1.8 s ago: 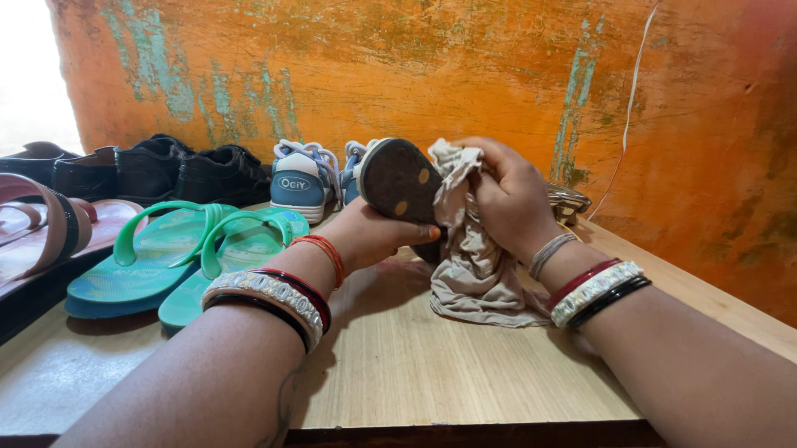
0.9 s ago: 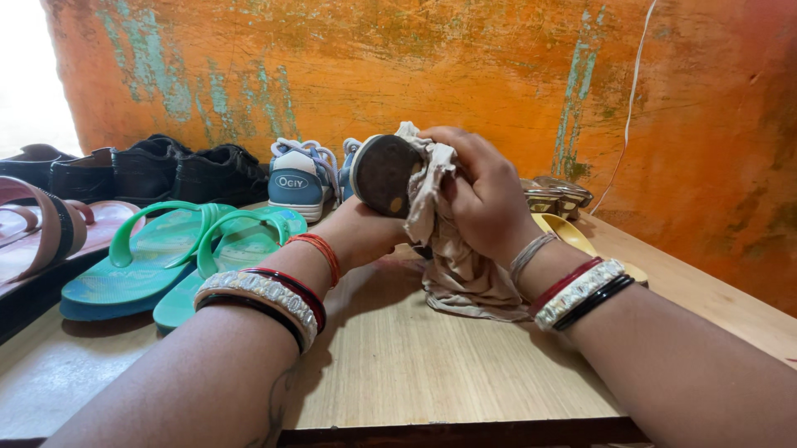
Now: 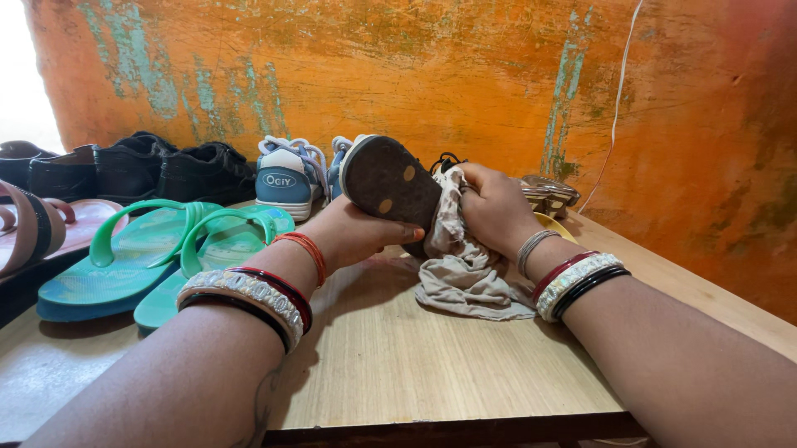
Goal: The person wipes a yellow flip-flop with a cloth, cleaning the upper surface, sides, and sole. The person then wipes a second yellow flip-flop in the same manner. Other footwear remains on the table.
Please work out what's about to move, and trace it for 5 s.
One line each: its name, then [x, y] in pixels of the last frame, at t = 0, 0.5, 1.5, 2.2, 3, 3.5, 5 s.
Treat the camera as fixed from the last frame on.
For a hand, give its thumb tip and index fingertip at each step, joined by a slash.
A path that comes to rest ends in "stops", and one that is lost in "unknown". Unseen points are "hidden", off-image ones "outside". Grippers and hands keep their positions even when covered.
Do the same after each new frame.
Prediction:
beige cloth: [463, 261] [459, 261] [451, 245] [453, 253] [461, 254] [465, 259] [445, 243]
left hand: [415, 236]/[416, 218] [417, 238]/[421, 216] [433, 237]/[434, 214] [423, 238]/[425, 218] [420, 238]/[425, 216] [422, 243]/[424, 219] [425, 245]/[426, 220]
right hand: [462, 184]/[445, 172] [454, 183]/[441, 169] [457, 178]/[434, 145] [451, 175]/[434, 159] [454, 188]/[443, 158] [455, 199]/[453, 177] [449, 178]/[426, 150]

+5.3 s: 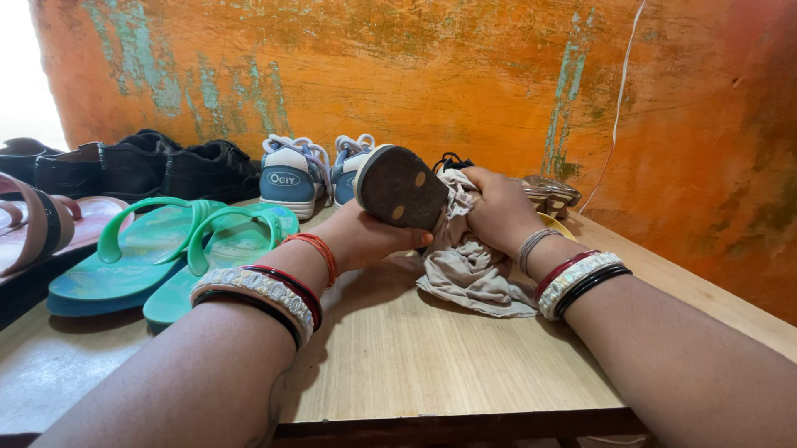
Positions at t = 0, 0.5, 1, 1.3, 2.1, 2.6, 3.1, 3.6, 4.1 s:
yellow flip-flop with dark sole: [406, 195] [405, 197] [398, 197] [399, 197] [384, 194] [390, 195] [402, 199] [400, 200] [387, 200]
beige cloth: [464, 259] [461, 258] [454, 251] [455, 255] [441, 239] [450, 246] [459, 259] [455, 257] [442, 241]
left hand: [427, 240]/[429, 220] [428, 243]/[430, 218] [428, 248]/[425, 232] [425, 245]/[423, 225] [426, 248]/[430, 224] [425, 244]/[422, 235] [427, 243]/[427, 223] [428, 248]/[428, 222] [427, 250]/[434, 225]
right hand: [463, 194]/[449, 174] [462, 182]/[449, 161] [457, 172]/[442, 150] [461, 178]/[444, 155] [447, 176]/[426, 146] [455, 172]/[437, 149] [464, 182]/[452, 173] [461, 177]/[449, 160] [437, 170]/[422, 142]

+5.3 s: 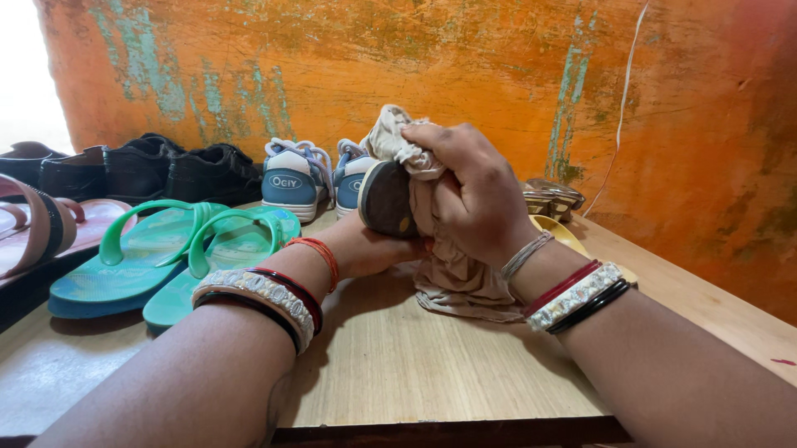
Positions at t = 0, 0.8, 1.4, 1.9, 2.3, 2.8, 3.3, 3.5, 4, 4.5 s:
yellow flip-flop with dark sole: [391, 203] [411, 215] [418, 228] [402, 255] [403, 261] [421, 250] [420, 250] [410, 255] stops
beige cloth: [440, 234] [466, 251] [462, 256] [459, 262] [458, 267] [478, 257] [475, 254] [466, 259] stops
left hand: [434, 248]/[439, 221] [434, 294]/[444, 245] [422, 325]/[440, 285] [429, 219]/[447, 234] [440, 249]/[447, 246] [436, 260]/[442, 252] [429, 259]/[438, 251] [427, 255]/[430, 251] stops
right hand: [451, 172]/[426, 137] [467, 173]/[446, 148] [448, 174]/[434, 154] [436, 193]/[417, 174] [433, 204]/[416, 183] [466, 182]/[458, 168] [464, 177]/[456, 164] [448, 188]/[435, 170] [463, 180]/[452, 169] [460, 182]/[449, 167]

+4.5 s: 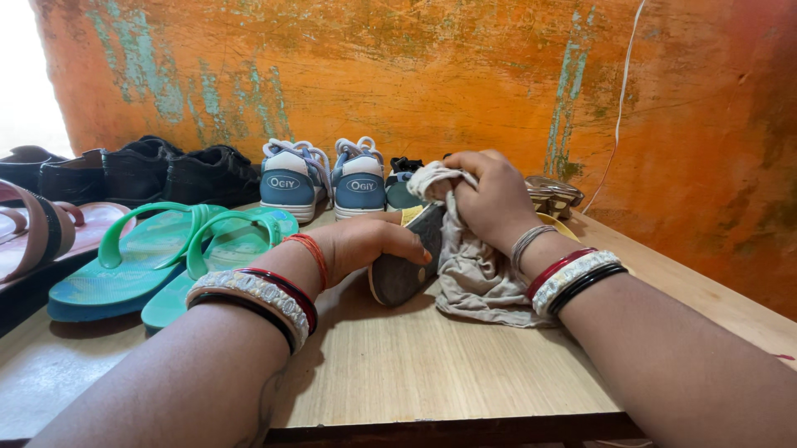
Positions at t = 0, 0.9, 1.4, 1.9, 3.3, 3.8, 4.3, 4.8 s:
yellow flip-flop with dark sole: [410, 253] [398, 257] [406, 244] [406, 248] [412, 202] [382, 212] [395, 159] [389, 199]
beige cloth: [471, 259] [454, 266] [468, 253] [467, 256] [454, 239] [421, 228] [382, 247] [431, 239]
left hand: [424, 253]/[431, 249] [422, 253]/[430, 249] [417, 248]/[420, 247] [420, 246]/[422, 251] [407, 227]/[427, 199] [382, 167]/[406, 181] [364, 172]/[387, 171] [376, 170]/[398, 180]
right hand: [459, 180]/[447, 166] [430, 195]/[417, 178] [457, 178]/[451, 167] [446, 178]/[440, 170] [483, 161]/[473, 157] [436, 188]/[448, 149] [385, 234]/[382, 189] [430, 194]/[431, 162]

